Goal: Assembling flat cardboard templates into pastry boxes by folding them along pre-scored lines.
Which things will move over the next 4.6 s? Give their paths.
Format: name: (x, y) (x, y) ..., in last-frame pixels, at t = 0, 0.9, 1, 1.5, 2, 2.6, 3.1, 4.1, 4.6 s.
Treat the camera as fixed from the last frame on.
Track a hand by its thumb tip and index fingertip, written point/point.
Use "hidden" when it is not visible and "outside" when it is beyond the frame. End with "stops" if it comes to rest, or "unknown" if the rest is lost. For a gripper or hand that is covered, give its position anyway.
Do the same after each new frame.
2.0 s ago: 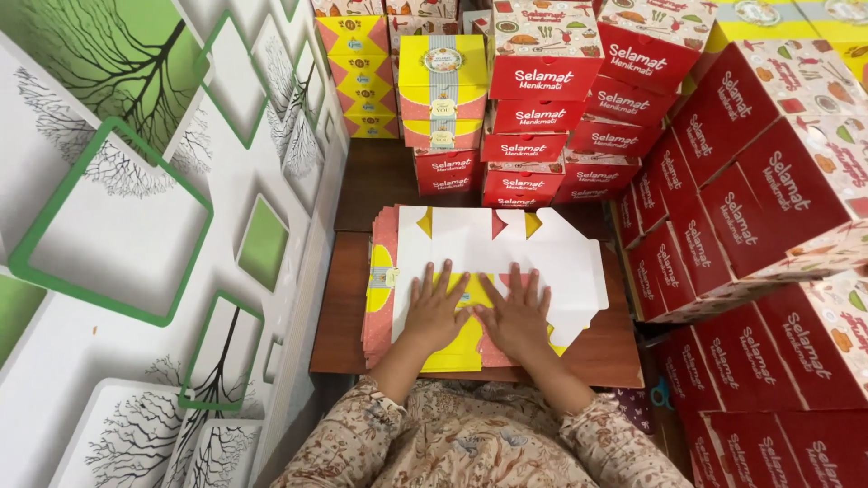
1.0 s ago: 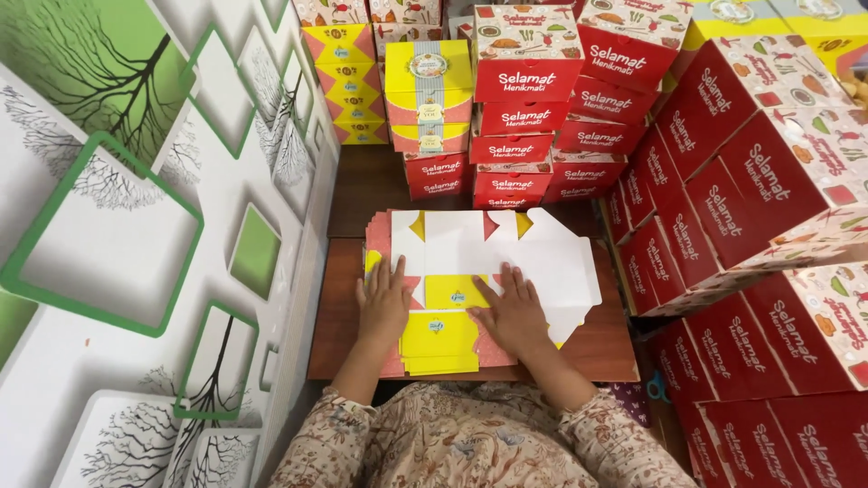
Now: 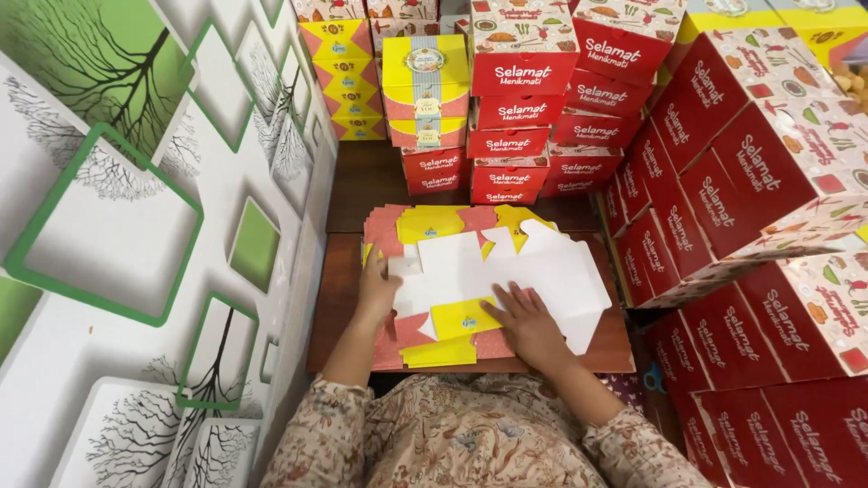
left hand: (399, 284)/(375, 244) (436, 243)/(420, 236) (431, 233)/(420, 235) (447, 281)/(448, 282) (458, 317)/(453, 284) (459, 319)/(454, 283) (458, 317)/(454, 283) (442, 325)/(445, 279) (467, 321)/(467, 325)
right hand: (502, 326)/(481, 302) (475, 334)/(481, 294) (475, 336)/(482, 295) (492, 317)/(481, 295) (489, 264)/(504, 235) (500, 244)/(513, 220) (531, 224)/(507, 231) (527, 310)/(532, 304) (503, 328)/(491, 321)

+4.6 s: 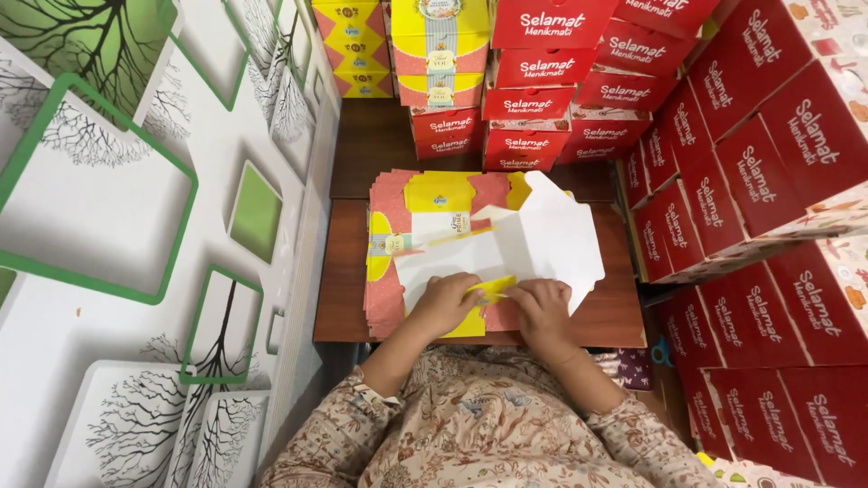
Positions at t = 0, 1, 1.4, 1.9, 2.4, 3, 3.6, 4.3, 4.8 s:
yellow and pink cardboard pastry box: (496, 252) (503, 222) (507, 221) (507, 221) (509, 218) (517, 217) (481, 253) (492, 247) (493, 247)
left hand: (480, 290)/(480, 293) (408, 270)/(440, 244) (470, 254)/(470, 254) (464, 273)/(465, 272) (485, 250)/(481, 251) (489, 256)/(504, 244) (468, 216)/(464, 206) (515, 233)/(506, 218) (515, 224)/(512, 227)
right hand: (517, 298)/(505, 290) (510, 253)/(501, 251) (510, 253)/(509, 257) (512, 249)/(512, 253) (511, 250)/(511, 254) (509, 254)/(510, 231) (529, 259)/(535, 238) (515, 274)/(548, 235) (516, 277)/(518, 246)

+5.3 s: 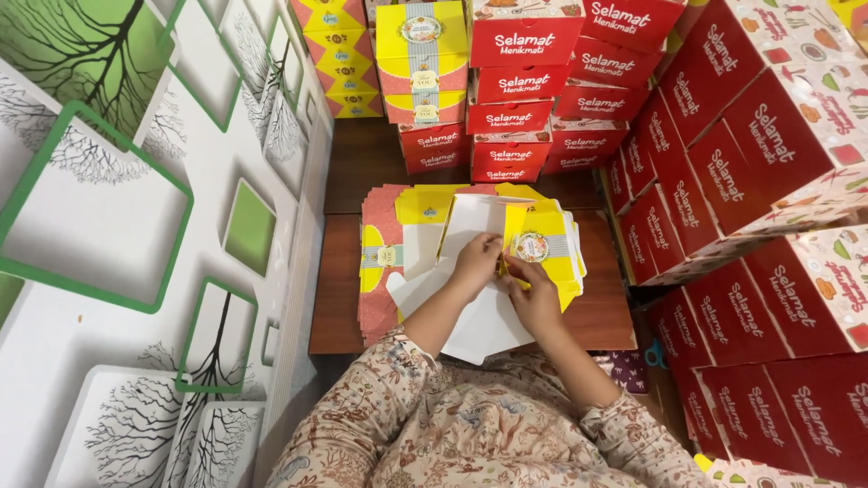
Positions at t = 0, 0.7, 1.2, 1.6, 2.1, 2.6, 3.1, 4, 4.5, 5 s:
yellow and pink cardboard pastry box: (477, 258) (473, 244) (474, 239) (472, 240) (468, 239) (466, 237) (471, 220) (479, 235) (489, 243) (484, 250)
left hand: (500, 240)/(501, 240) (517, 261)/(510, 264) (493, 266)/(504, 266) (492, 272)/(497, 265) (494, 269)/(503, 267) (498, 269)/(504, 270) (417, 227)/(374, 209) (441, 248)/(422, 219) (417, 244)/(425, 239) (433, 258)/(434, 226)
right hand: (508, 281)/(507, 258) (516, 272)/(518, 257) (551, 260)/(550, 243) (583, 265)/(582, 259) (535, 267)/(527, 267) (529, 260)/(519, 261) (497, 278)/(494, 274) (529, 259)/(526, 244) (535, 247)/(562, 218) (534, 249)/(535, 223)

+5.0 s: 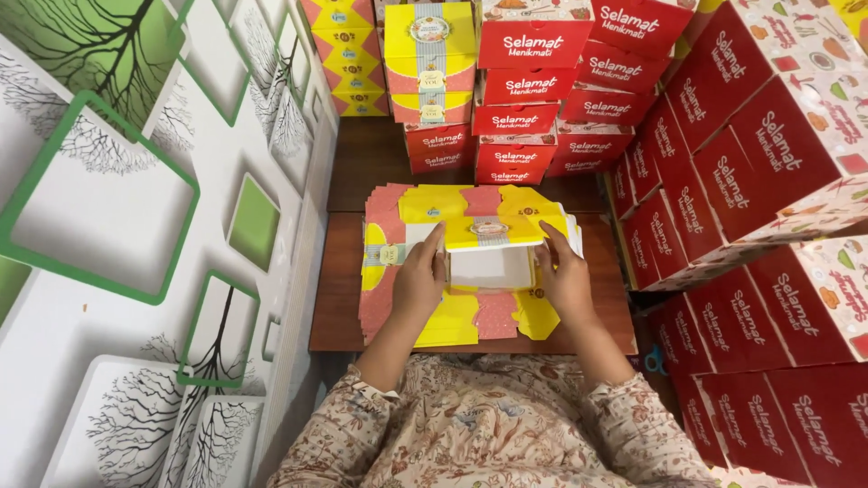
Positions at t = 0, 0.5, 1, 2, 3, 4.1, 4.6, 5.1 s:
left hand: (439, 255)/(441, 223) (448, 253)/(455, 223) (448, 252)/(452, 219) (463, 261)/(460, 222) (453, 249)/(458, 216) (460, 271)/(455, 228) (457, 267)/(463, 252) (452, 277)/(461, 263)
right hand: (541, 251)/(542, 224) (535, 257)/(534, 223) (524, 267)/(530, 220) (527, 261)/(538, 221) (530, 262)/(535, 221) (526, 273)/(531, 227) (516, 275)/(518, 247) (522, 284)/(519, 270)

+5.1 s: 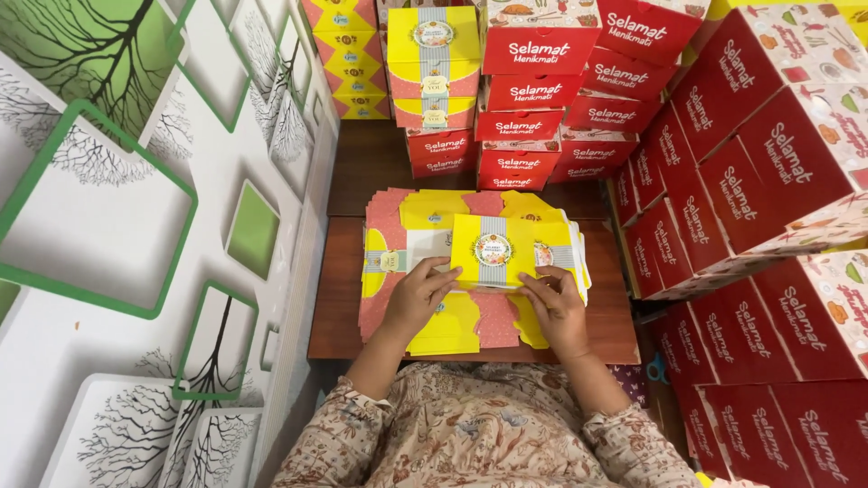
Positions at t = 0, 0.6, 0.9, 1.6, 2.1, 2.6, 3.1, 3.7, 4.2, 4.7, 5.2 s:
yellow and pink cardboard pastry box: (492, 252) (490, 250) (492, 251) (441, 178) (404, 12) (438, 2) (430, 17) stops
yellow and pink flat box template: (475, 301) (475, 301) (475, 301) (475, 301) (475, 301) (475, 301) (475, 301) (475, 301) (475, 301) (478, 258) (474, 247)
left hand: (454, 284)/(462, 270) (451, 284)/(459, 270) (448, 287)/(459, 268) (406, 215)/(392, 210) (354, 28)/(361, 38) (393, 16)/(373, 0) (401, 202)/(373, 169) (416, 268)/(393, 244) (411, 270)/(386, 243) (409, 269)/(378, 240) (398, 256)/(346, 230)
right hand: (523, 290)/(521, 277) (528, 290)/(524, 282) (531, 289)/(525, 283) (537, 282)/(535, 274) (532, 284)/(532, 274) (532, 285)/(531, 275) (532, 282)/(531, 273) (535, 280)/(562, 263) (540, 277)/(567, 259) (561, 268)/(572, 256) (584, 252)/(587, 244)

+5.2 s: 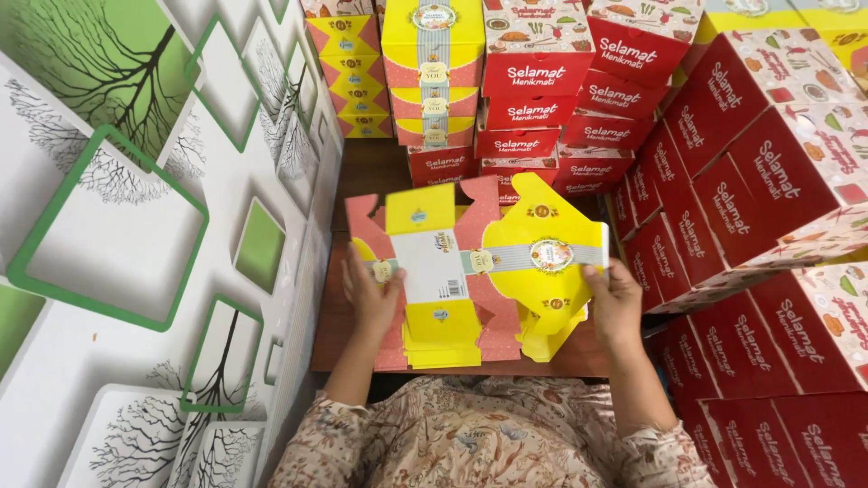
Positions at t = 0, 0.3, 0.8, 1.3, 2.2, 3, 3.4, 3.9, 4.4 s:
yellow and pink flat box template: (477, 262) (481, 229) (488, 277) (487, 277) (482, 277) (502, 275) (474, 275) (506, 277) (491, 279)
left hand: (403, 271)/(352, 245) (353, 259)/(355, 255) (445, 280)/(453, 253) (472, 308)/(464, 281) (476, 304)/(463, 270) (470, 301)/(460, 272) (461, 305)/(458, 269) (456, 305)/(459, 268) (395, 299)/(402, 287)
right hand: (585, 266)/(588, 258) (619, 258)/(621, 248) (570, 267)/(543, 244) (470, 318)/(481, 280) (523, 311)/(517, 282) (557, 310)/(555, 309) (485, 313)/(487, 319) (562, 317)/(615, 298) (539, 331)/(522, 309)

